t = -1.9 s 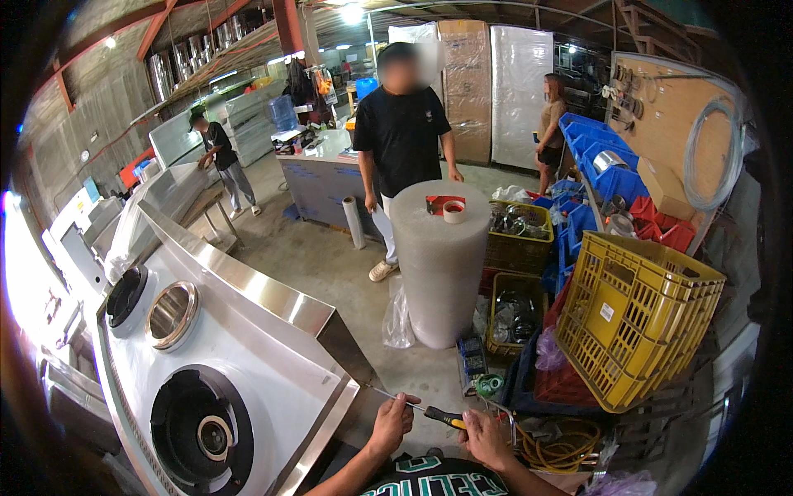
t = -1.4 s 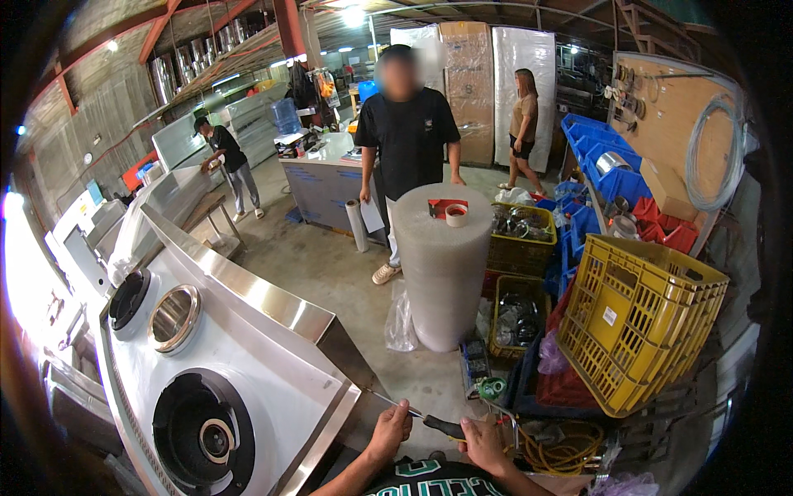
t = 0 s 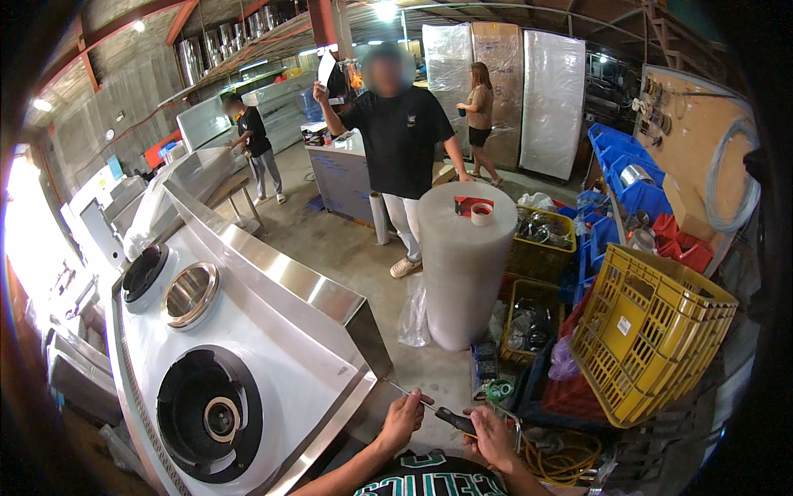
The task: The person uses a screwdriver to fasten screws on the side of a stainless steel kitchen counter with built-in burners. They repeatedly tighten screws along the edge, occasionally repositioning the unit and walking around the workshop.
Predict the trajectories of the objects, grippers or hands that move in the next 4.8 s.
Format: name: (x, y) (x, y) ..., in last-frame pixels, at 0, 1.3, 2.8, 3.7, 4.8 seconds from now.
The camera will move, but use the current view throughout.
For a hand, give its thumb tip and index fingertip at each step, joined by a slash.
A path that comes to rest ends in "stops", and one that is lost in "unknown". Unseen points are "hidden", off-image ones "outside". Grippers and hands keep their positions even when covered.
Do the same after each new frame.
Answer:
right hand: (473, 415)/(468, 415) (475, 417)/(468, 419) (471, 421)/(468, 433) (470, 424)/(472, 419) (473, 420)/(476, 417)

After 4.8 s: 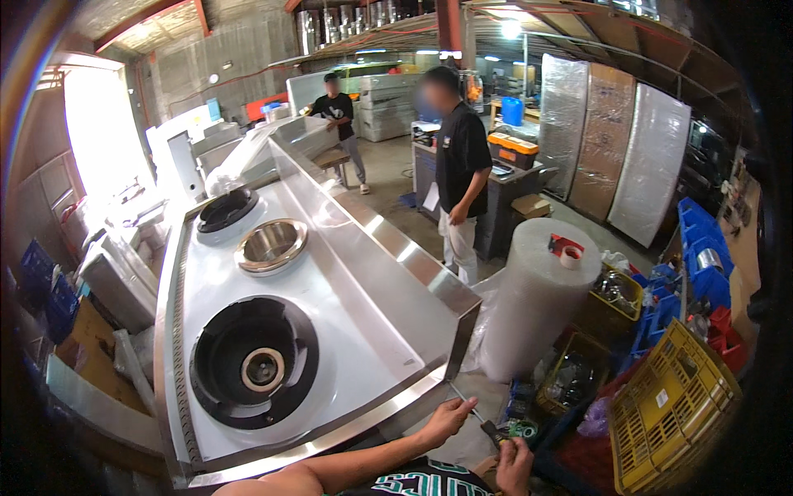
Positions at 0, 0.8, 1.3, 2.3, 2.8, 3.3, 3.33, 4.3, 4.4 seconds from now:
black and yellow screwdriver: (486, 425) (486, 424) (490, 422) (487, 418) (518, 423) (509, 435) (509, 436) (497, 440) (497, 440)
left hand: (473, 400)/(478, 411) (474, 399)/(481, 411) (473, 399)/(481, 409) (478, 402)/(488, 413) (458, 423)/(461, 422) (456, 400)/(458, 403) (456, 400)/(458, 402) (454, 393)/(455, 394) (452, 392)/(454, 393)
right hand: (506, 445)/(508, 444) (510, 443)/(508, 442) (511, 445)/(517, 436) (513, 430)/(508, 436) (542, 441)/(534, 441) (533, 450)/(527, 449) (534, 450)/(527, 449) (525, 452)/(518, 452) (523, 452)/(516, 452)

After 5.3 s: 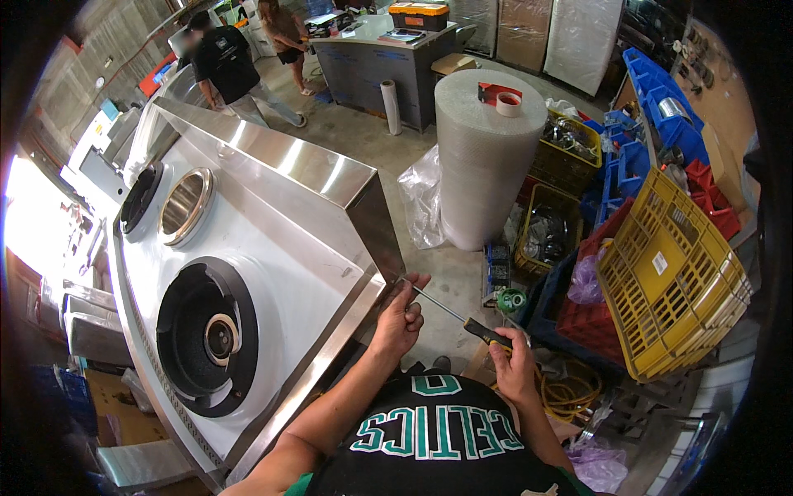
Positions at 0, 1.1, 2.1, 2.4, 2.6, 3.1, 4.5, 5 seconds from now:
left hand: (405, 284)/(415, 278) (430, 292)/(446, 296) (438, 288)/(455, 295) (441, 285)/(455, 293) (439, 288)/(454, 294) (439, 288)/(453, 297) (431, 290)/(441, 296) (427, 291)/(438, 298)
right hand: (493, 345)/(500, 332) (503, 320)/(491, 334) (506, 320)/(496, 322) (505, 322)/(502, 328) (505, 323)/(499, 320) (507, 327)/(502, 315) (494, 336)/(503, 321) (490, 343)/(500, 325)

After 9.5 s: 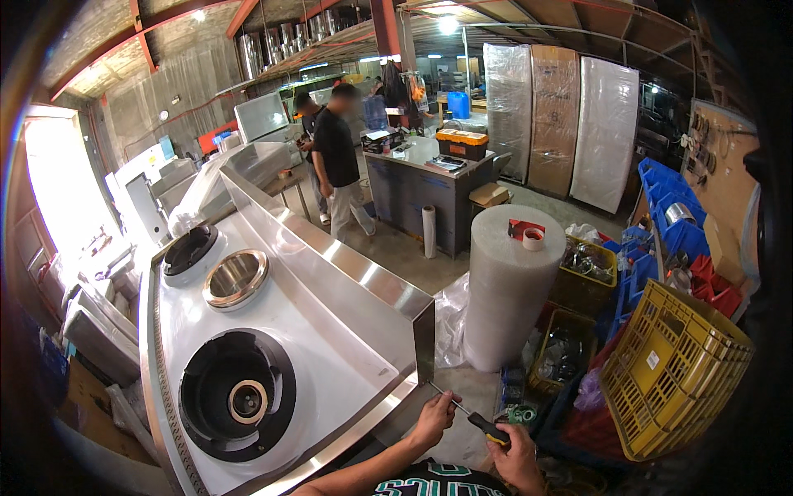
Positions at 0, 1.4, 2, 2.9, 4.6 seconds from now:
black and yellow screwdriver: (472, 417) (474, 416) (474, 413) (511, 423) (485, 413)
left hand: (448, 391)/(459, 401) (447, 390)/(459, 397) (455, 418)/(460, 416) (452, 397)/(461, 395) (430, 383)/(437, 378)
right hand: (500, 433)/(502, 430) (480, 434)/(494, 424) (485, 431)/(496, 422) (522, 441)/(531, 435) (498, 429)/(507, 416)

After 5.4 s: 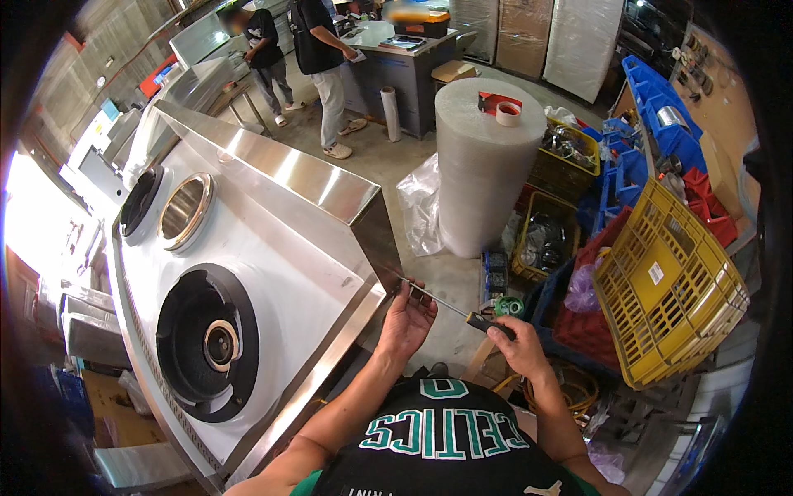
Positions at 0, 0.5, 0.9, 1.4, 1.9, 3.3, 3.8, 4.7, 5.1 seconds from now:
left hand: (404, 284)/(411, 282) (414, 285)/(427, 281) (446, 293)/(458, 295) (442, 291)/(453, 294) (441, 294)/(451, 298) (433, 286)/(446, 292) stops
right hand: (489, 330)/(494, 330) (492, 329)/(488, 340) (496, 338)/(509, 315) (511, 315)/(496, 333) (504, 322)/(488, 344) (496, 319)/(493, 319) (504, 303)/(496, 324) (491, 318)/(490, 314) (495, 325)/(500, 315)

